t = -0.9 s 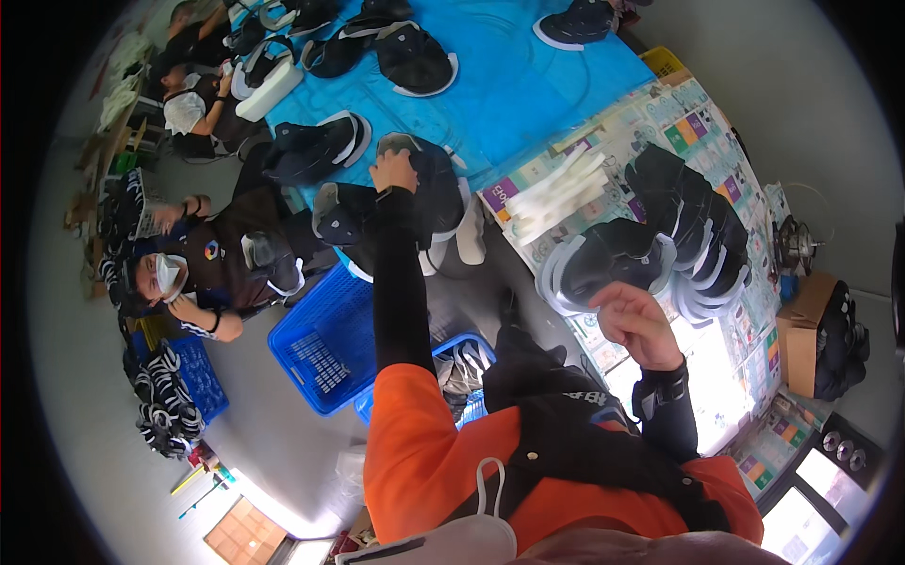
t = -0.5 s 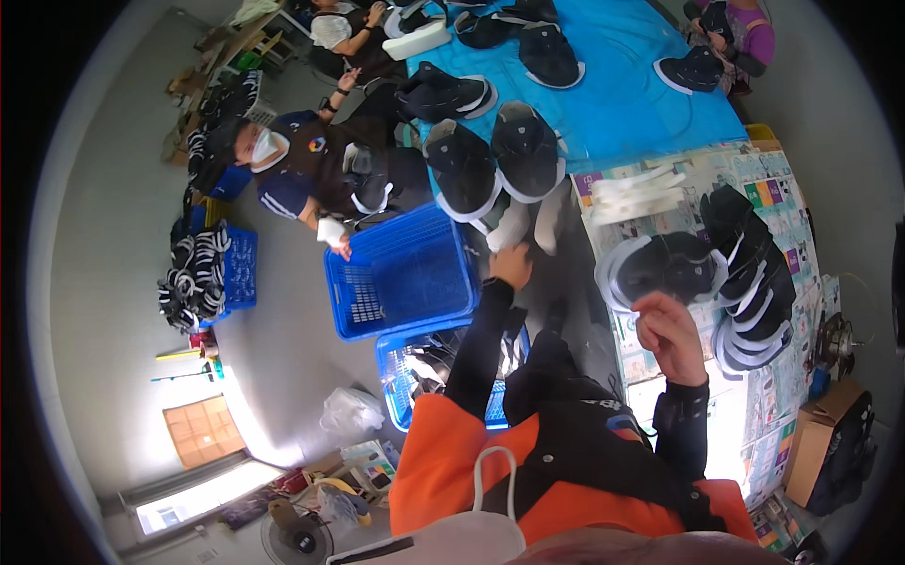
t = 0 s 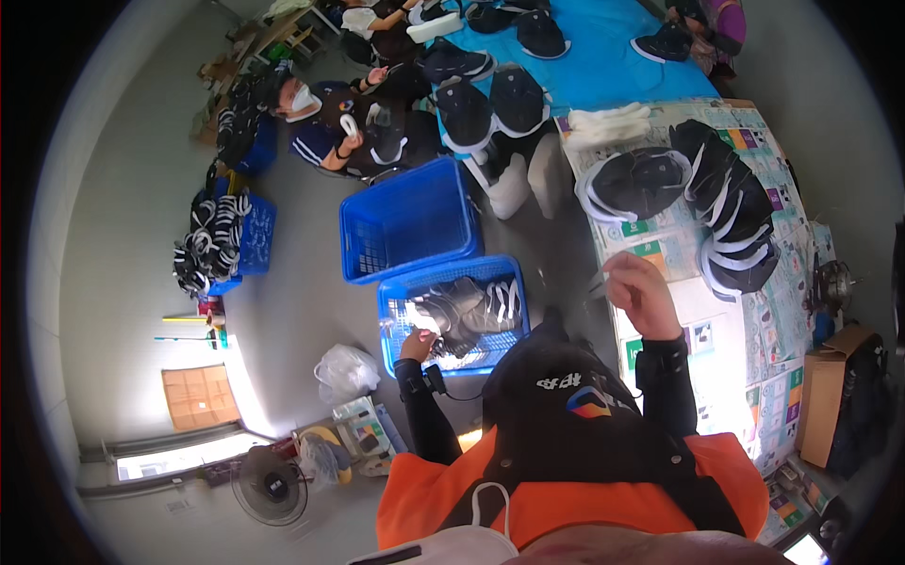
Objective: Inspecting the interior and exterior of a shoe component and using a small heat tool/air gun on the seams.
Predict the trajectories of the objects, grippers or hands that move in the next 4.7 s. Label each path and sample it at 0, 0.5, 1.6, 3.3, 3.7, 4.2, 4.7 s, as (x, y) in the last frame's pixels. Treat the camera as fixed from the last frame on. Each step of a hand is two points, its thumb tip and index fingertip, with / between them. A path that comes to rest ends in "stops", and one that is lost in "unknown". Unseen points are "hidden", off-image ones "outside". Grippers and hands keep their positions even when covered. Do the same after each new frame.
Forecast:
left hand: (436, 330)/(432, 331) (416, 389)/(410, 383) (458, 390)/(463, 377) (450, 379)/(441, 351) (450, 384)/(439, 357) (430, 399)/(413, 384) (437, 483)/(420, 487)
right hand: (619, 269)/(607, 267) (537, 309)/(527, 311) (477, 454)/(438, 413) (544, 440)/(541, 477) (632, 372)/(681, 312) (565, 335)/(580, 292) (531, 345)/(522, 324)

